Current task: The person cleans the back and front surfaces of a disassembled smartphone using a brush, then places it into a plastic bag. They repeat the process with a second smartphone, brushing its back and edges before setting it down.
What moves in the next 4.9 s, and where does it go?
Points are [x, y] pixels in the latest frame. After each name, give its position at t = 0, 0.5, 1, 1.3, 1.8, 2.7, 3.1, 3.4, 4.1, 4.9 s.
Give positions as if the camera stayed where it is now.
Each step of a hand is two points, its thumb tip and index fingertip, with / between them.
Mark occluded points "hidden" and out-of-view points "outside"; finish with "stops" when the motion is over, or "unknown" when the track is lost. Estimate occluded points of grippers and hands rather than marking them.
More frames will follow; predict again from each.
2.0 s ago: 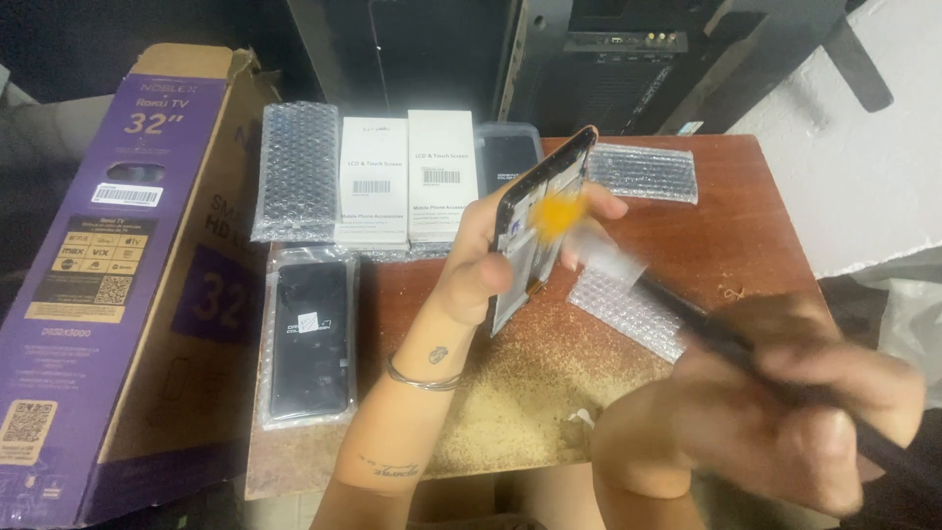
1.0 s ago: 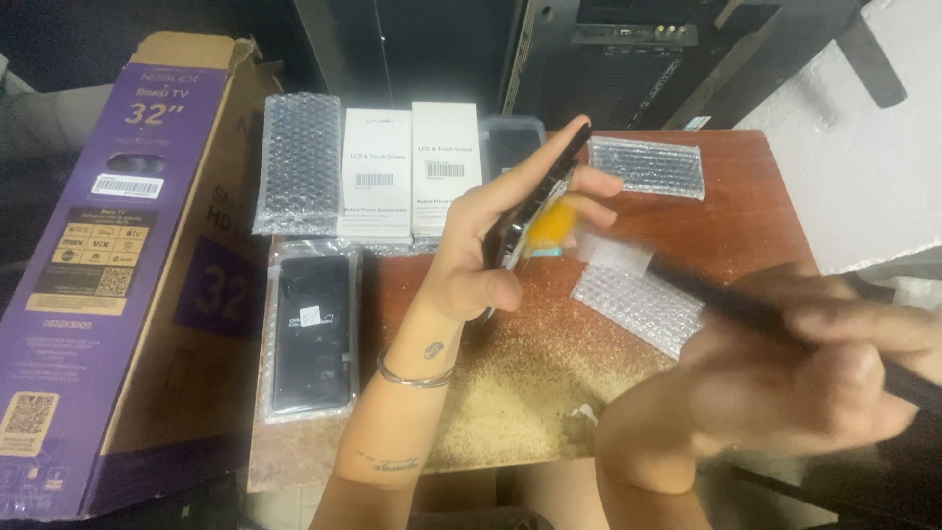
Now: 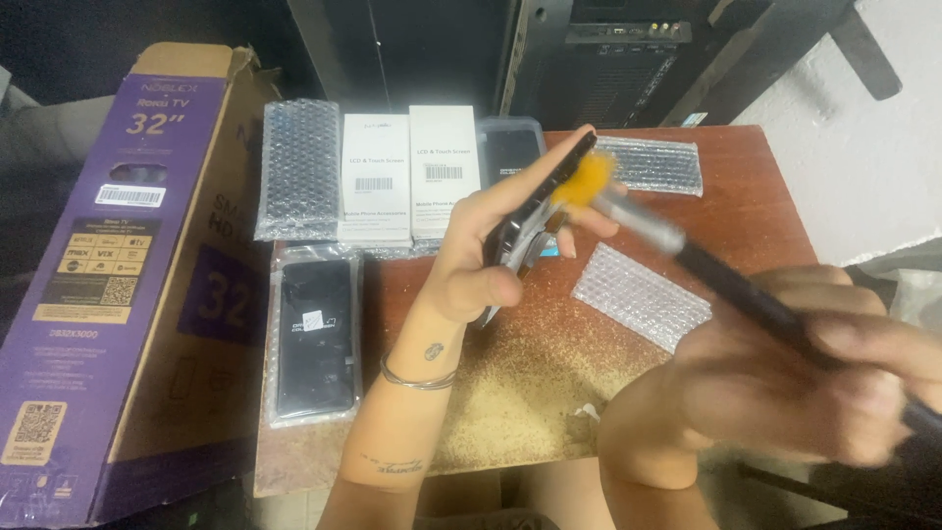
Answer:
disassembled smartphone frame: [533, 221] [549, 220] [506, 218] [496, 212] [523, 210] [509, 212] [487, 206] [484, 204] [453, 210] [401, 200]
black brush with yellow bristles: [748, 297] [771, 276] [682, 353] [646, 339] [716, 294] [699, 323] [659, 317] [659, 311] [646, 313] [624, 358]
left hand: [514, 289]/[578, 137] [535, 319]/[586, 148] [422, 256]/[575, 177] [404, 234]/[542, 102] [475, 276]/[560, 123] [430, 243]/[550, 105] [391, 214]/[525, 89] [396, 222]/[519, 90] [389, 294]/[521, 135] [285, 220]/[396, 93]
right hand: [896, 391]/[838, 347] [927, 378]/[863, 340] [813, 409]/[759, 353] [743, 407]/[720, 351] [840, 378]/[818, 365] [823, 453]/[757, 404] [787, 383]/[735, 347] [737, 337]/[725, 317] [682, 352]/[659, 336] [698, 351]/[668, 354]

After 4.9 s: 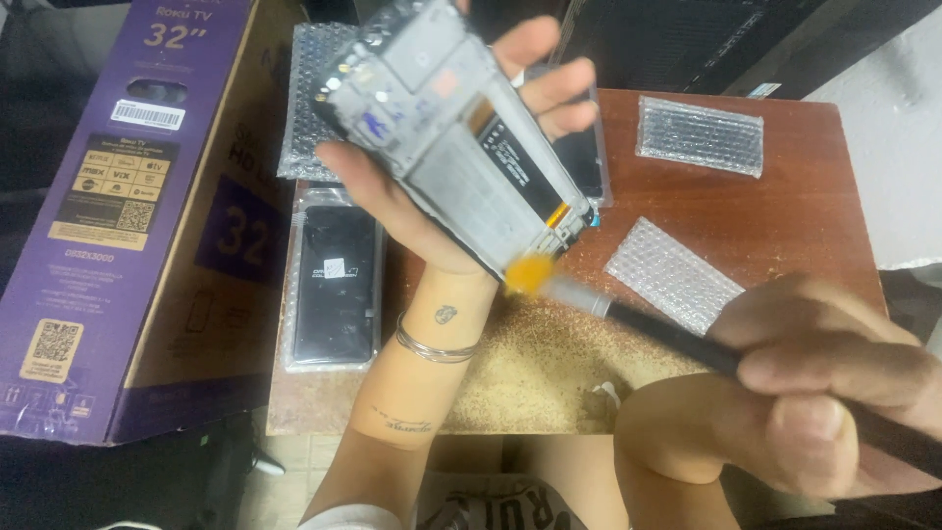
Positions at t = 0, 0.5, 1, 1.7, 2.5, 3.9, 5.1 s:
disassembled smartphone frame: [459, 144] [420, 138] [500, 150] [551, 166] [536, 159] [477, 134] [509, 144]
black brush with yellow bristles: [714, 355] [713, 378] [676, 335] [723, 324] [754, 314] [730, 354] [792, 319]
left hand: [327, 154]/[469, 10] [273, 154]/[390, 1] [384, 189]/[526, 4] [432, 188]/[618, 22] [437, 199]/[570, 15] [363, 128]/outside [413, 44]/[586, 9]
right hand: [824, 360]/[767, 356] [846, 421]/[773, 398] [820, 334]/[689, 401] [816, 246]/[816, 305] [804, 352]/[789, 343] [911, 424]/[792, 363] [807, 397]/[905, 422]

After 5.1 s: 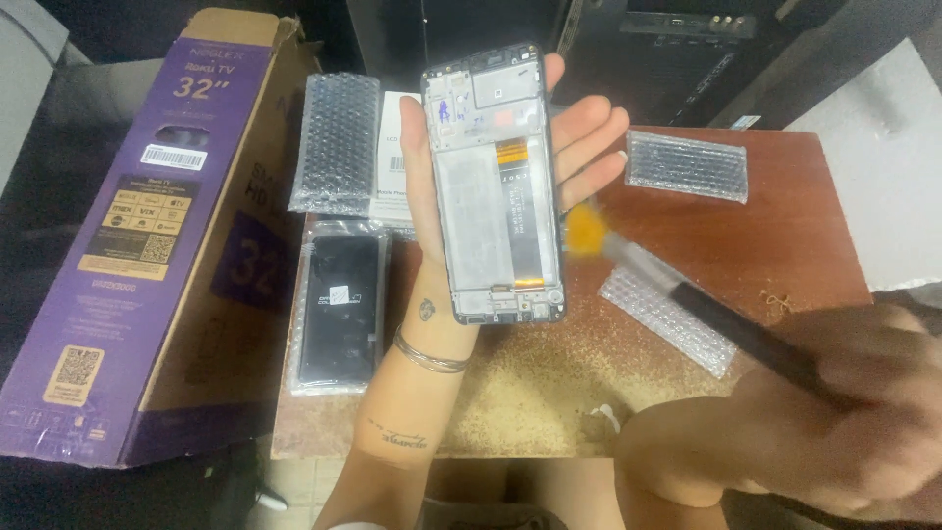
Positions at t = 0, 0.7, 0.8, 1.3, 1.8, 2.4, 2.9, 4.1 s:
disassembled smartphone frame: [493, 185] [525, 214] [531, 220] [590, 250] [594, 229] [578, 211] [550, 197] [496, 193]
black brush with yellow bristles: [748, 337] [802, 378] [826, 356] [847, 369] [821, 422] [800, 388] [752, 400] [757, 371]
left hand: [405, 107]/[557, 69] [439, 141]/[621, 124] [450, 148]/[635, 132] [597, 272]/[663, 191] [568, 234]/[655, 158] [545, 224]/[628, 126] [510, 163]/[592, 99] [394, 153]/[535, 68]
right hand: [769, 410]/[844, 428] outside/[854, 385] outside/[902, 384] outside outside/[855, 420] outside/[843, 395] [757, 388]/[714, 368] [829, 393]/[757, 375]

